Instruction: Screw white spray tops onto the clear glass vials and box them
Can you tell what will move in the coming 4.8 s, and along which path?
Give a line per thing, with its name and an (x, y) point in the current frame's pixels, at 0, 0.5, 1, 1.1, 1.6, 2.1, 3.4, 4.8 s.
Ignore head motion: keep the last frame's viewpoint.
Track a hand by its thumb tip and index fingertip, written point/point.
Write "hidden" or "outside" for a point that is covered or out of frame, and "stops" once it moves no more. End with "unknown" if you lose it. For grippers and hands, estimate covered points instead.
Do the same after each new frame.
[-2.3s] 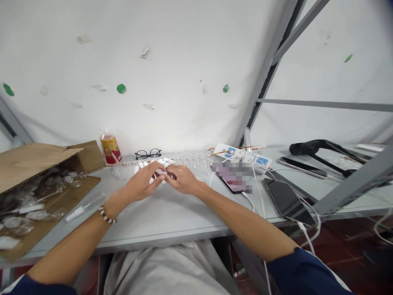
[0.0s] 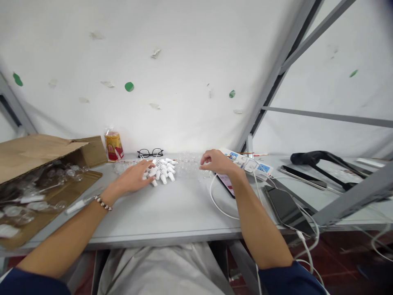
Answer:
clear vial: (91, 197) (91, 197) (93, 195) (96, 193) (129, 185) (129, 192) (163, 174) (163, 176)
white spray top: (76, 206) (76, 206) (78, 204) (81, 201) (122, 178) (123, 190) (155, 174) (150, 172)
left hand: (154, 177)/(155, 169) (148, 174)/(147, 166) (78, 205)/(77, 201) (81, 204)/(80, 204) (122, 185)/(119, 192) (127, 189)/(123, 197) (157, 176)/(157, 175) (145, 164)/(142, 177)
right hand: (200, 167)/(202, 166) (196, 166)/(195, 159) (144, 174)/(141, 164) (132, 181)/(128, 170) (126, 190)/(133, 187) (132, 195)/(134, 193) (163, 177)/(165, 177) (158, 176)/(163, 180)

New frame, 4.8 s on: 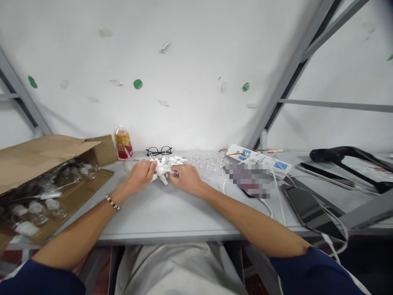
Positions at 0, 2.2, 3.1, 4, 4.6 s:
clear vial: (175, 174) (178, 172) (177, 176) (183, 165) (190, 151)
white spray top: (162, 170) (170, 171) (169, 175) (152, 162) (154, 166)
small clear cap: (154, 168) (128, 160) (137, 162) hidden hidden
left hand: (156, 162)/(154, 175) (131, 158)/(131, 159) (142, 159)/(141, 160) (154, 164)/(152, 161) (159, 168)/(157, 163)
right hand: (170, 174)/(174, 178) (167, 173)/(178, 178) (165, 177)/(178, 182) (183, 156)/(176, 166) (181, 151)/(180, 150)

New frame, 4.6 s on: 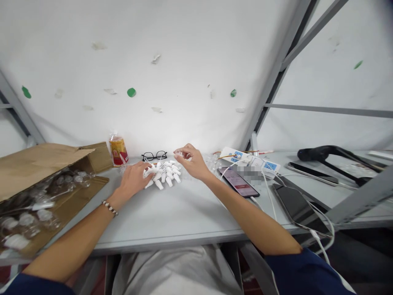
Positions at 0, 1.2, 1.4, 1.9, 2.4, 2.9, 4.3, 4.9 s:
clear vial: (183, 156) (199, 169) hidden hidden hidden hidden hidden hidden
white spray top: (149, 171) (138, 194) (138, 194) (138, 194) (138, 194) (138, 194) hidden hidden
clear vial: hidden hidden hidden hidden hidden (110, 176) (168, 179) (170, 174)
left hand: (154, 173)/(152, 168) (153, 175)/(150, 173) (153, 176)/(150, 174) (140, 168)/(137, 166) (99, 173)/(92, 177) (111, 180)/(103, 176) (161, 184)/(162, 180) (157, 178)/(160, 171)
right hand: (175, 156)/(173, 155) (197, 176)/(197, 172) (197, 175)/(198, 171) (187, 168)/(197, 166) (185, 165)/(195, 165) (186, 163)/(196, 164) (161, 184)/(163, 182) (163, 179)/(164, 173)

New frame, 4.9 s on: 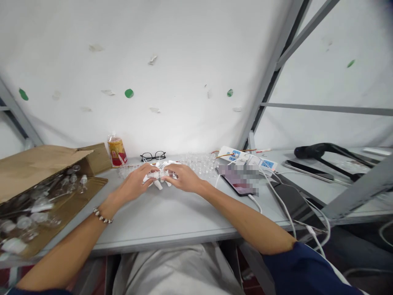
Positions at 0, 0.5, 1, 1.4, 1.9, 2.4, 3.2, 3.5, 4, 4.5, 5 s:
clear vial: (169, 174) (169, 179) (169, 182) (173, 181) (173, 173) (172, 177) (175, 176) (172, 178) (173, 179) (173, 176) (176, 173)
white spray top: (155, 175) (155, 177) (156, 182) (157, 173) (158, 174) (160, 179) (166, 179) (163, 180) (164, 180) (163, 178) (165, 176)
left hand: (156, 178)/(159, 171) (159, 180)/(158, 178) (161, 180)/(158, 184) (151, 167)/(146, 179) (163, 177)/(158, 174) (163, 181)/(159, 185) (162, 183)/(160, 188) (160, 182)/(158, 186) (161, 183)/(157, 190) (162, 181)/(161, 187) (160, 176)/(155, 189)
right hand: (162, 179)/(163, 173) (165, 184)/(166, 179) (162, 187)/(165, 185) (167, 182)/(167, 182) (160, 174)/(164, 180) (160, 178)/(167, 184) (160, 182)/(171, 183) (160, 184)/(167, 187) (160, 185)/(167, 189) (160, 179)/(168, 187) (163, 174)/(173, 183)

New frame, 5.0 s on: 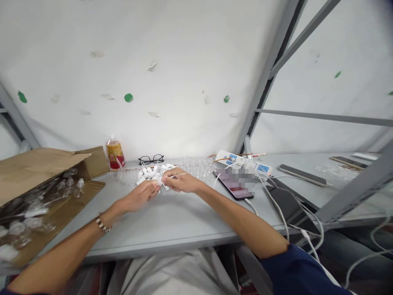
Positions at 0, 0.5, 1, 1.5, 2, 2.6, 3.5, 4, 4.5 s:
clear vial: (174, 177) (170, 185) (170, 185) (171, 185) (169, 184) (177, 169) (217, 165) (213, 173) hidden
white spray top: (163, 180) (162, 185) (162, 186) (163, 186) (159, 186) (150, 172) (147, 176) hidden hidden
small clear cap: (157, 188) (121, 162) (124, 166) (126, 170) hidden hidden hidden hidden hidden
left hand: (158, 180)/(152, 193) (125, 161)/(126, 158) unknown
right hand: (161, 179)/(171, 187) (160, 186)/(171, 191) (160, 187)/(169, 193) (160, 187)/(171, 192) (160, 185)/(165, 191) (176, 168)/(176, 173) (223, 158)/(216, 160) (211, 169)/(208, 167) (208, 173)/(210, 167)

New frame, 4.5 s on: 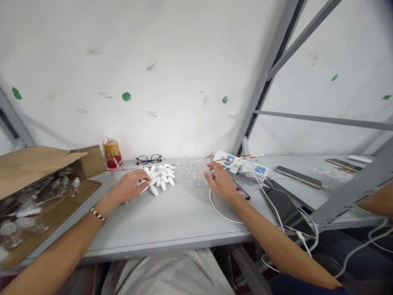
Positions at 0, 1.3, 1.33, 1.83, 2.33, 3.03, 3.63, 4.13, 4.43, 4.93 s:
clear vial: hidden hidden hidden hidden (82, 195) (162, 185) (165, 192) (165, 190) (165, 191) (172, 177)
white spray top: hidden hidden hidden hidden hidden (153, 178) (157, 191) (157, 190) (154, 190) (136, 165)
left hand: (149, 182)/(150, 184) (142, 177)/(143, 178) (139, 175)/(141, 175) (94, 177)/(86, 179) (93, 185)/(91, 183) (154, 178)/(153, 172) (156, 185)/(151, 197) (158, 188)/(154, 195) (154, 182)/(149, 194) (132, 162)/(135, 173)
right hand: (205, 173)/(207, 167) (228, 180)/(223, 174) (225, 179)/(220, 174) (181, 179)/(184, 175) (156, 196)/(159, 192) (154, 192)/(158, 185) (162, 194)/(164, 194) (162, 195)/(164, 195) (162, 193)/(164, 195) (160, 178)/(171, 184)

